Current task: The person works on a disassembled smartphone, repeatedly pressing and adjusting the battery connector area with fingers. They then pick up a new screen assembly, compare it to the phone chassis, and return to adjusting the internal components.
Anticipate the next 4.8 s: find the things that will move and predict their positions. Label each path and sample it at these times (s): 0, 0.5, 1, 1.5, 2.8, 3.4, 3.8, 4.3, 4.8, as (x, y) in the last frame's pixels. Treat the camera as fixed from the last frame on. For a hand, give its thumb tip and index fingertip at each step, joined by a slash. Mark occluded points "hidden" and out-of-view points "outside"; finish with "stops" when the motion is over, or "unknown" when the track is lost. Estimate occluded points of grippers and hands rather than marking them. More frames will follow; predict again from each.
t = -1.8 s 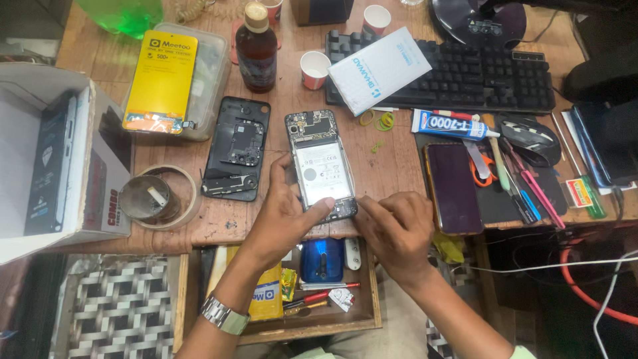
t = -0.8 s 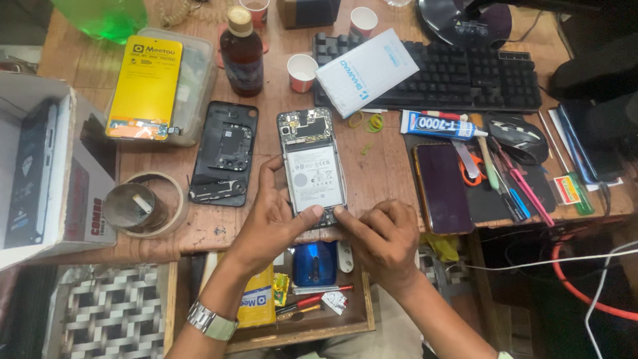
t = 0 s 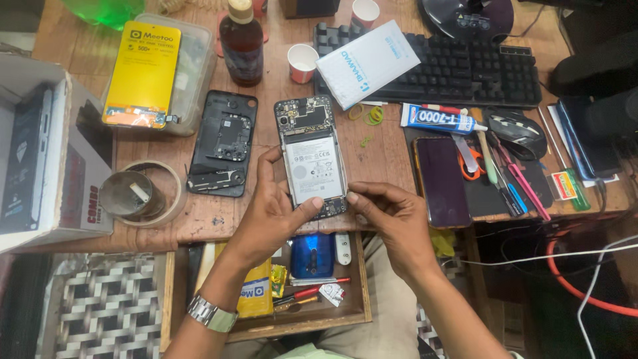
left hand: (320, 203)/(291, 146) (320, 205)/(292, 146) (334, 208)/(298, 146) (333, 204)/(296, 145) (336, 201)/(293, 145) (334, 201)/(294, 147) (337, 204)/(297, 149) (340, 206)/(299, 148) (336, 209)/(304, 148)

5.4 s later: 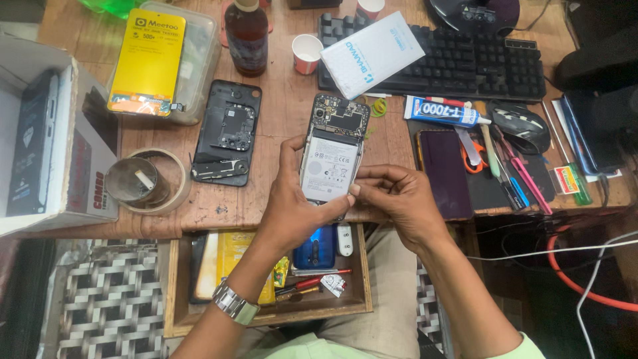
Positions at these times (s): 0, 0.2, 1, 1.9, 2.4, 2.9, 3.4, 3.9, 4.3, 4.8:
opened smartphone chassis with white battery: (331, 158) (332, 158) (337, 167) (341, 174) (341, 173) (327, 160) (327, 161) (329, 163) stops
left hand: (351, 199)/(312, 142) (352, 198)/(316, 142) (350, 213)/(324, 148) (348, 223)/(332, 154) (356, 204)/(331, 157) (350, 180)/(314, 148) (349, 180)/(314, 153) (348, 185)/(316, 154) (345, 188)/(317, 154) (343, 188)/(316, 156)
right hand: (359, 188)/(356, 175) (360, 186)/(357, 177) (372, 174)/(368, 164) (376, 179)/(376, 168) (373, 179)/(372, 168) (359, 196)/(354, 178) (355, 203)/(352, 181) (356, 200)/(355, 180) (360, 193)/(355, 183) (359, 195)/(353, 184)

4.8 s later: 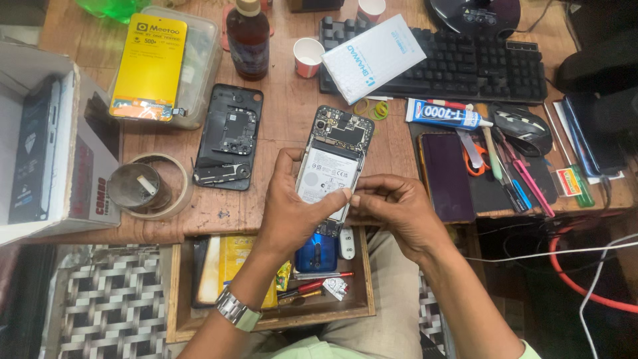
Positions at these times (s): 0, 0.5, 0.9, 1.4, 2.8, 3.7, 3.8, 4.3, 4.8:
opened smartphone chassis with white battery: (331, 171) (334, 171) (338, 176) (338, 177) (327, 183) stops
left hand: (344, 191)/(317, 160) (348, 201)/(318, 162) (352, 203)/(324, 166) (353, 201)/(327, 172) (329, 181)/(298, 198) (330, 171)/(339, 137) (336, 160)/(343, 141) (343, 162)/(337, 155) (340, 161)/(337, 154)
right hand: (360, 198)/(354, 188) (363, 199)/(357, 191) (367, 199)/(365, 193) (369, 196)/(368, 188) (360, 170)/(353, 165) (355, 175)/(351, 170) (355, 176)/(352, 170) (356, 176)/(354, 171) (356, 183)/(353, 169)

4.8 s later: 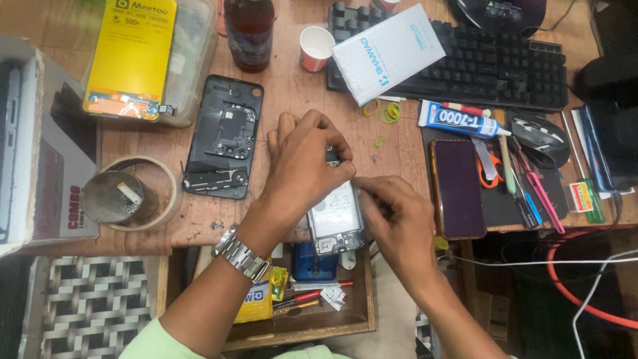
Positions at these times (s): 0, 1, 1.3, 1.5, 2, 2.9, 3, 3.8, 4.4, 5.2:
left hand: (347, 169)/(344, 162) (339, 167)/(341, 160) (335, 178)/(350, 169) (332, 178)/(347, 169) (332, 179)/(347, 170) (335, 170)/(339, 160) (336, 169)/(341, 155) (338, 166)/(340, 152) stops
right hand: (364, 196)/(361, 180) (363, 208)/(353, 178) (362, 208)/(352, 179) (361, 208)/(352, 178) (360, 205)/(352, 180) (358, 206)/(351, 179) (359, 206)/(350, 178) (357, 210)/(348, 182) (366, 214)/(363, 197) (356, 236)/(356, 206)

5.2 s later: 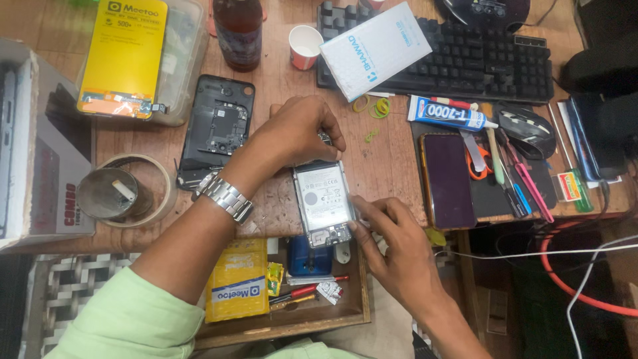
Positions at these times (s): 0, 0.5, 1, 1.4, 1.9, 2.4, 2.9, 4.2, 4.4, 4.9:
left hand: (334, 158)/(336, 147) (335, 158)/(338, 147) (335, 157)/(337, 145) (334, 155)/(337, 143) (334, 155)/(338, 142) (333, 156)/(337, 144) (337, 147)/(336, 139) (336, 159)/(336, 143) (336, 147)/(335, 138) (326, 161)/(339, 131)
right hand: (353, 228)/(352, 198) (355, 227)/(351, 200) (363, 253)/(356, 222) (382, 230)/(379, 207) (371, 230)/(364, 211) (368, 246)/(357, 221) (364, 230)/(358, 205) (355, 197)/(345, 174) stops

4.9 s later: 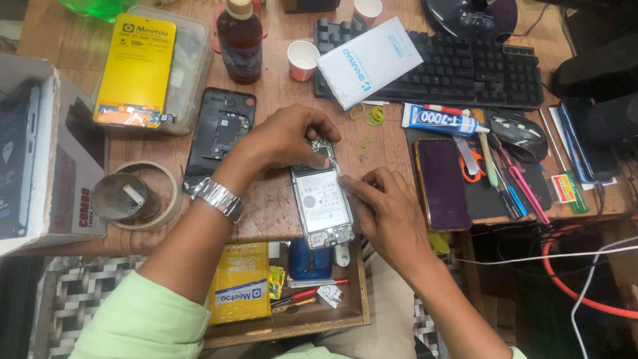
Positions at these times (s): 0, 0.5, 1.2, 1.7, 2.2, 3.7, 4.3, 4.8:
left hand: (322, 168)/(334, 140) (322, 159)/(332, 135) (292, 176)/(293, 140) (305, 189)/(293, 156) (333, 251)/(323, 217) (303, 180)/(300, 172) (295, 173)/(298, 167) (296, 178)/(297, 167)
right hand: (354, 202)/(343, 179) (354, 201)/(344, 178) (335, 166)/(338, 161) (340, 163)/(341, 160) (363, 247)/(365, 222) (320, 190)/(322, 171) (308, 214)/(328, 175) (312, 214)/(330, 174)

